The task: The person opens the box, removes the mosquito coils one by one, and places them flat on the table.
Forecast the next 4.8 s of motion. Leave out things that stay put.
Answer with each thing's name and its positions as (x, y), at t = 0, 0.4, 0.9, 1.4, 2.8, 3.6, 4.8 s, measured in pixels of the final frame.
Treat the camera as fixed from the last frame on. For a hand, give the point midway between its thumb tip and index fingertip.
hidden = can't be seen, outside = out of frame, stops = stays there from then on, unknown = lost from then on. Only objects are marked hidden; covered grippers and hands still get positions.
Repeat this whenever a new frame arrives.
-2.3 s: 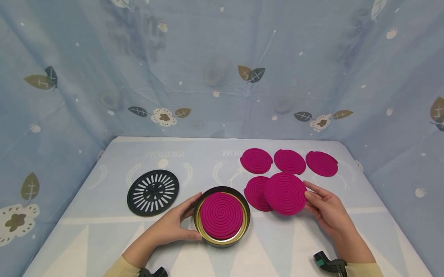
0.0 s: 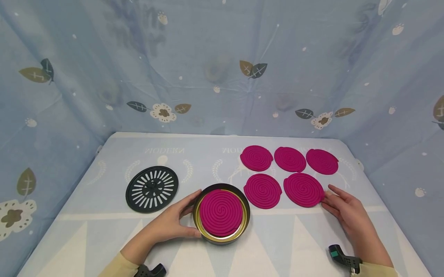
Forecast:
right hand: (327, 188) (330, 190) (330, 190) (330, 189) (297, 173) (253, 178) (214, 197)

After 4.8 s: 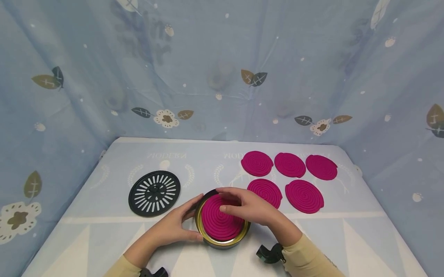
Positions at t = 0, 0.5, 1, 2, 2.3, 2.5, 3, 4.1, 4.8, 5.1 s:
magenta spiral mosquito coil: (222, 217) (220, 219) (219, 219) (219, 220) (221, 220) (221, 220) (221, 221) (247, 203) (280, 196) (293, 192)
right hand: (216, 200) (216, 200) (218, 198) (221, 196) (224, 200) (225, 204) (228, 208) (258, 194) (296, 192) (309, 190)

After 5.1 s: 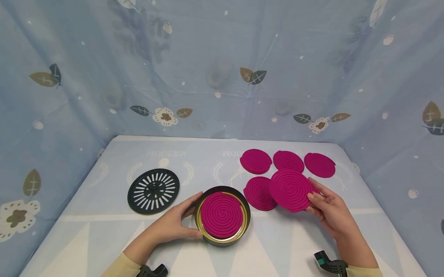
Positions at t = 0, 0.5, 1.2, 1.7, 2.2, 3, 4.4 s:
magenta spiral mosquito coil: (291, 190) (304, 186) (331, 186) (338, 191) (341, 194) stops
right hand: (307, 187) (323, 186) (351, 190) (359, 195) (361, 197) (367, 198) (372, 198)

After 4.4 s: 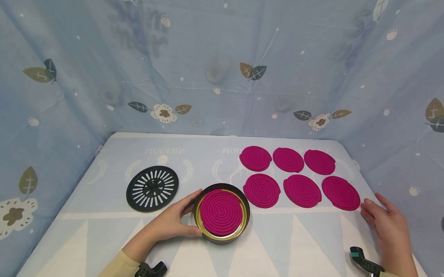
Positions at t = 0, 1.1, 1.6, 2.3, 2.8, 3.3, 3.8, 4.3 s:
right hand: (372, 196) (329, 178) (295, 173) (253, 178) (226, 190) (212, 200) (213, 199) (215, 196)

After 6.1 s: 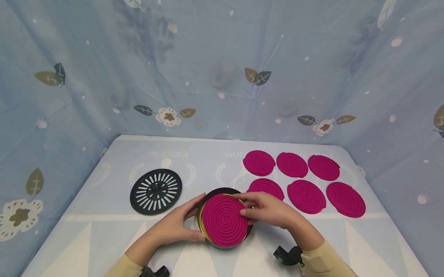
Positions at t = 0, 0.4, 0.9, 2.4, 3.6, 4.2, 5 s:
magenta spiral mosquito coil: (225, 220) (225, 220) (226, 217) (270, 219) (281, 231) (279, 238) (277, 242)
right hand: (234, 206) (236, 207) (240, 202) (287, 208) (295, 217) (291, 224) (300, 224)

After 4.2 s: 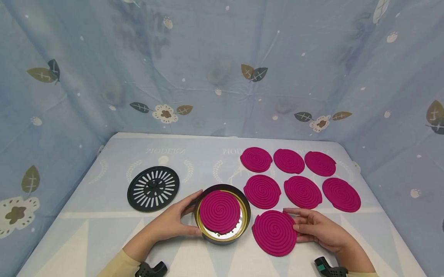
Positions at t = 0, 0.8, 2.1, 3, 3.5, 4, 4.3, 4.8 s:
right hand: (288, 219) (297, 220) (297, 210) (246, 187) (218, 200) (212, 202) (215, 200) (220, 198)

